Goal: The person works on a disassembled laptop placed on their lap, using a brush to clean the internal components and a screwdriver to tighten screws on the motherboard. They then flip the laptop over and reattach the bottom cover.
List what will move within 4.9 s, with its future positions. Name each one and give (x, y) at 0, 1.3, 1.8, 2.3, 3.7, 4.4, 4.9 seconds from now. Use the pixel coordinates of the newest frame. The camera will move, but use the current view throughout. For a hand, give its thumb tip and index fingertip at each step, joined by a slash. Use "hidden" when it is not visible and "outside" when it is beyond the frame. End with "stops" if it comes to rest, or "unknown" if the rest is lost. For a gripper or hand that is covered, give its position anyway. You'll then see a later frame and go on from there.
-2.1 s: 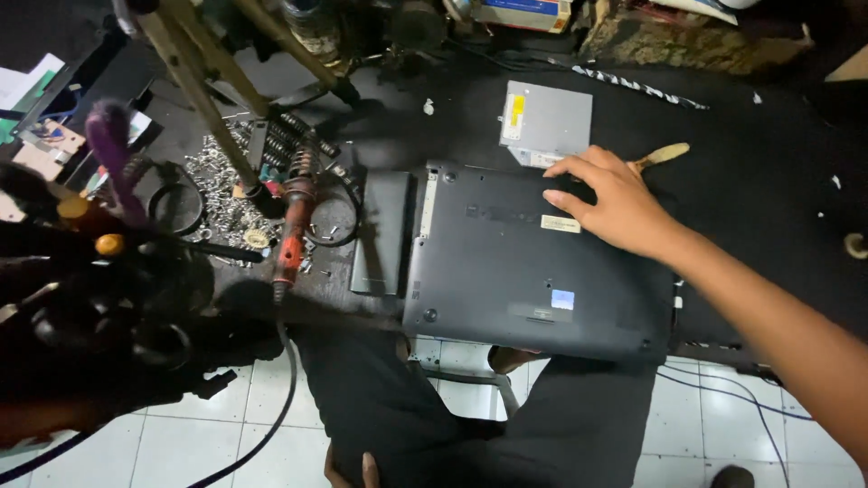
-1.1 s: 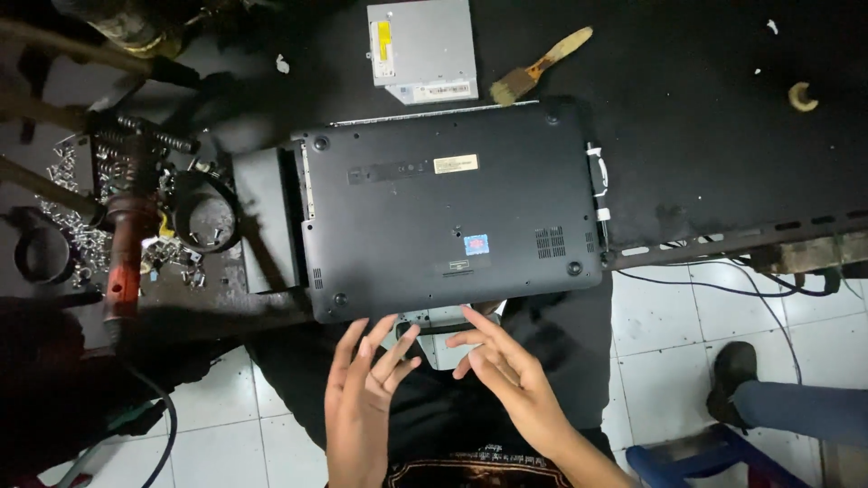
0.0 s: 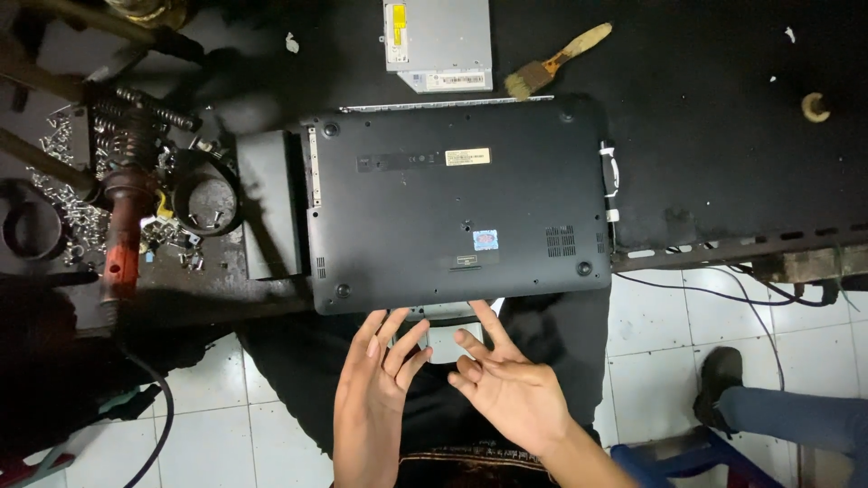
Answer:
left hand: (372, 340)/(388, 309) (338, 301)/(315, 300) (343, 315)/(352, 318) (348, 330)/(356, 317) (341, 335)/(351, 307) stops
right hand: (483, 362)/(471, 304) (589, 276)/(599, 273) (477, 349)/(467, 324) (476, 347)/(460, 303) (452, 348)/(442, 307) (457, 335)/(444, 309) (470, 340)/(452, 306)

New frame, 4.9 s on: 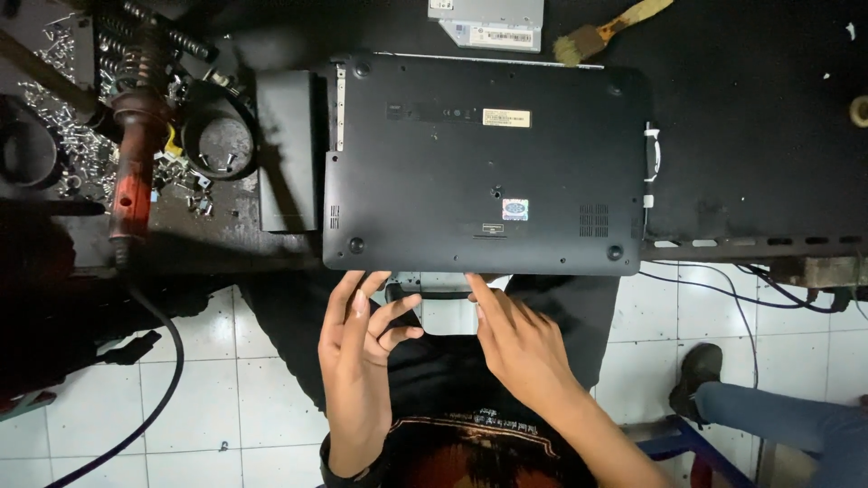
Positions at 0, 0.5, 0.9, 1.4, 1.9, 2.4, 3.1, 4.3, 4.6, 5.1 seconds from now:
black laptop: (486, 165) (486, 165) (486, 165) (486, 165) (486, 165) (488, 168) (479, 205) stops
left hand: (360, 299)/(368, 269) (360, 301)/(369, 269) (359, 301)/(367, 270) (361, 303)/(366, 269) (344, 297)/(317, 271) (348, 260)/(334, 251) (340, 310)/(344, 294) (340, 283)/(357, 312) (340, 285)/(362, 293) (484, 300)/(508, 313)
right hand: (486, 315)/(473, 278) (488, 306)/(473, 271) (472, 313)/(472, 279) (482, 318)/(487, 276) (649, 276)/(663, 261) (630, 257)/(631, 255) (634, 290)/(626, 273) (628, 273)/(584, 272) (628, 269)/(593, 260) (551, 297)/(539, 318)

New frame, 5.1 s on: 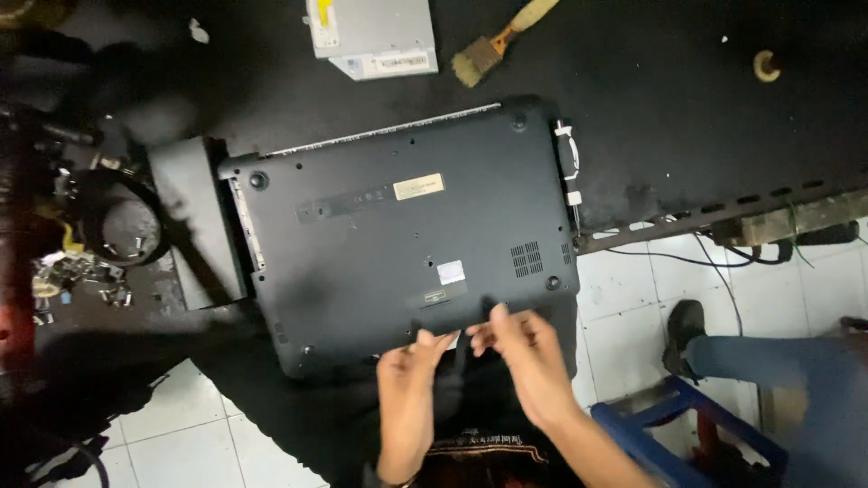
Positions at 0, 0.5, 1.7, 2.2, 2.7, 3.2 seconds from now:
black laptop: (404, 237) (407, 243) (416, 265) (412, 263) (416, 250) (429, 232)
left hand: (431, 331)/(460, 336) (427, 331)/(409, 384) (266, 369)/(302, 348) (242, 375)/(272, 344) (255, 370)/(287, 331) (330, 345)/(321, 348)
right hand: (497, 313)/(490, 336) (483, 324)/(466, 363) (567, 165)/(569, 151) (518, 169)/(535, 125) (500, 224)/(504, 157) (437, 345)/(430, 243)

